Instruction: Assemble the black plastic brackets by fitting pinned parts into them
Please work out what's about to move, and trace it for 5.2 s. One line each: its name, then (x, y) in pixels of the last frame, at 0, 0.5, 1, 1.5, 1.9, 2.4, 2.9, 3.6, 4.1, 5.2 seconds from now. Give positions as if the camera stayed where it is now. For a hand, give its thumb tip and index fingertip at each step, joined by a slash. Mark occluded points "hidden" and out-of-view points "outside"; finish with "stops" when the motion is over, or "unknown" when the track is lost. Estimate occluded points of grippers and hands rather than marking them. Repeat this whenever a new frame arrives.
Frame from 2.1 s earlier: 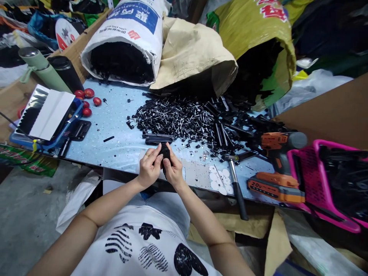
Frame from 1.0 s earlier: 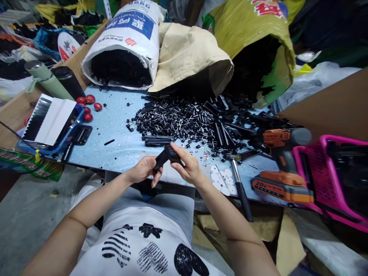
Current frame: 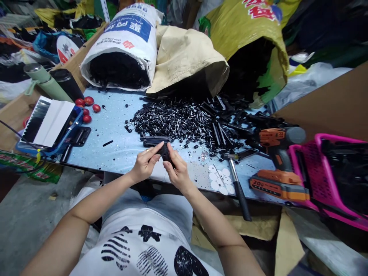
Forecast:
black plastic channel bracket: (164, 153) (156, 165) (148, 154) (153, 160) (150, 163) (150, 162) (151, 163) (150, 163) (152, 161) (147, 163)
black plastic bracket arm: hidden hidden (248, 120) (182, 168) (183, 171) (179, 175) (175, 174) (174, 170) (176, 167) (175, 167)
left hand: (158, 156)/(164, 143) (147, 163)/(144, 154) (152, 150)/(154, 147) (152, 162)/(156, 155) (159, 165)/(160, 161) (162, 165)/(164, 160) (167, 178)/(165, 161) (165, 174)/(163, 158) (163, 147)/(162, 149) (163, 172)/(162, 158)
right hand: (165, 162)/(169, 142) (207, 126)/(208, 121) (236, 123)/(240, 121) (180, 166)/(176, 162) (181, 173)/(185, 167) (175, 176)/(180, 173) (170, 175)/(175, 173) (170, 172)/(174, 169) (170, 166)/(174, 166) (167, 168)/(173, 167)

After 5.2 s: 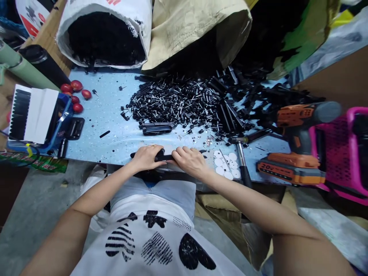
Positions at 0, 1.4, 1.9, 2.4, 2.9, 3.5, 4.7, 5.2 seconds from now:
black plastic channel bracket: (148, 154) (159, 153) (162, 154) (162, 153) (165, 155) (163, 161) (160, 161) (159, 178)
black plastic bracket arm: (178, 157) (185, 162) (185, 162) (185, 162) (185, 160) (184, 168) (191, 164) (180, 180)
left hand: (166, 163)/(163, 148) (138, 149)/(141, 151) (150, 151)/(148, 148) (170, 165)/(169, 152) (171, 165)/(170, 151) (166, 152)/(161, 155) (160, 152)/(149, 156) (160, 172)/(149, 168)
right hand: (170, 159)/(176, 156) (185, 137)/(187, 133) (181, 152)/(179, 154) unknown

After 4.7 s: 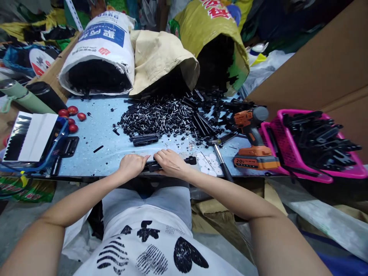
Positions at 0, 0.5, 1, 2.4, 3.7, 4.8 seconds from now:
black plastic channel bracket: (149, 165) (149, 177) (158, 217) (140, 139) stops
black plastic bracket arm: (175, 163) (167, 176) (167, 222) hidden hidden hidden
left hand: (148, 156)/(140, 162) (149, 169)/(140, 171) (150, 213)/(158, 186) (114, 124)/(110, 119) (145, 165)/(149, 156) (148, 157)/(150, 148)
right hand: (153, 171)/(157, 159) (169, 184)/(178, 172) (146, 195)/(139, 187) (160, 96)/(157, 98) (157, 165)/(158, 155) (154, 155)/(151, 145)

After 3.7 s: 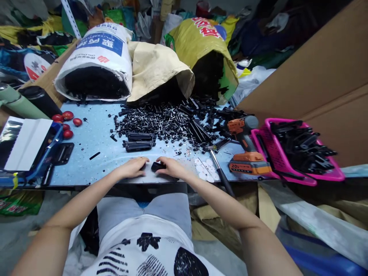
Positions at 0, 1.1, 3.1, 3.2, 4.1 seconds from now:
black plastic channel bracket: (159, 166) (158, 164) (152, 170) (151, 169) (144, 167)
left hand: (145, 173)/(149, 163) (149, 165)/(151, 155) (139, 165)/(137, 157) unknown
right hand: (157, 172)/(158, 162) (154, 162)/(151, 152) (155, 162)/(152, 152) (170, 147)/(169, 140) (167, 178)/(170, 174)

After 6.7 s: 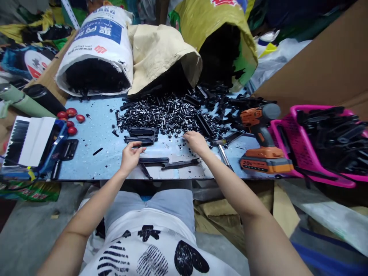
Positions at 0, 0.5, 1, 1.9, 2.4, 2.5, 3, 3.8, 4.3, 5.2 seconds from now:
black plastic channel bracket: (154, 161) (153, 162) (153, 161) (146, 168) (153, 163) (152, 163) (153, 162) (154, 164) (153, 163) (162, 240)
black plastic bracket arm: (181, 163) (181, 163) (181, 163) (181, 163) (181, 163) (181, 163) (181, 163) (181, 163) (172, 166) (173, 249)
hammer with black grip: (225, 159) (225, 159) (225, 159) (225, 159) (225, 159) (225, 159) (210, 155) (223, 154) (224, 160) (224, 160)
left hand: (144, 147)/(143, 143) (138, 160)/(140, 156) (139, 163)/(142, 156) (148, 170)/(146, 174) (142, 165)/(140, 160) (142, 161)/(140, 156) (164, 184)/(159, 162) (152, 173)/(155, 162) (155, 160)/(149, 161) (130, 261)/(159, 222)
right hand: (185, 139)/(181, 138) (170, 156)/(168, 156) (170, 164)/(166, 159) (140, 164)/(137, 159) (189, 159)/(190, 147) (205, 154)/(211, 145) (206, 150)/(208, 154) (207, 151)/(212, 150) (167, 169)/(179, 165) (149, 216)/(144, 202)

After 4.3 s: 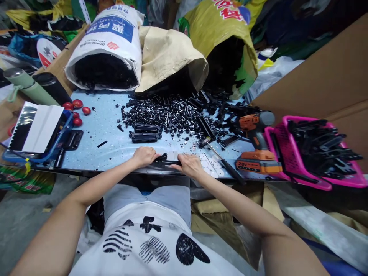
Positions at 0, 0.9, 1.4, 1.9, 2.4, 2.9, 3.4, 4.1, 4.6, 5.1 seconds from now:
black plastic channel bracket: (158, 159) (170, 224) (148, 152) (145, 140) stops
black plastic bracket arm: (175, 163) (182, 230) hidden hidden hidden hidden hidden hidden hidden hidden
black plastic channel bracket: hidden hidden hidden hidden hidden (166, 110) (163, 156) (164, 151) (160, 148) (159, 152)
small black pinned part: hidden hidden hidden hidden hidden hidden (111, 116) (155, 152) hidden hidden
left hand: (161, 155)/(153, 156) (147, 236)/(170, 206) (156, 161)/(153, 147) (157, 144)/(147, 126) (130, 104)/(127, 101) (127, 104)/(125, 102) (120, 112)/(114, 111) (154, 156)/(157, 147) (154, 149)/(158, 141) (154, 152)/(161, 154)
right hand: (171, 165)/(181, 162) (159, 202)/(151, 192) (171, 131)/(170, 131) (147, 127)/(149, 122) (164, 99)/(169, 96) (165, 114)/(165, 108) (162, 159)/(160, 150) (160, 155)/(156, 142) (159, 154)/(157, 139) (164, 156)/(163, 139)

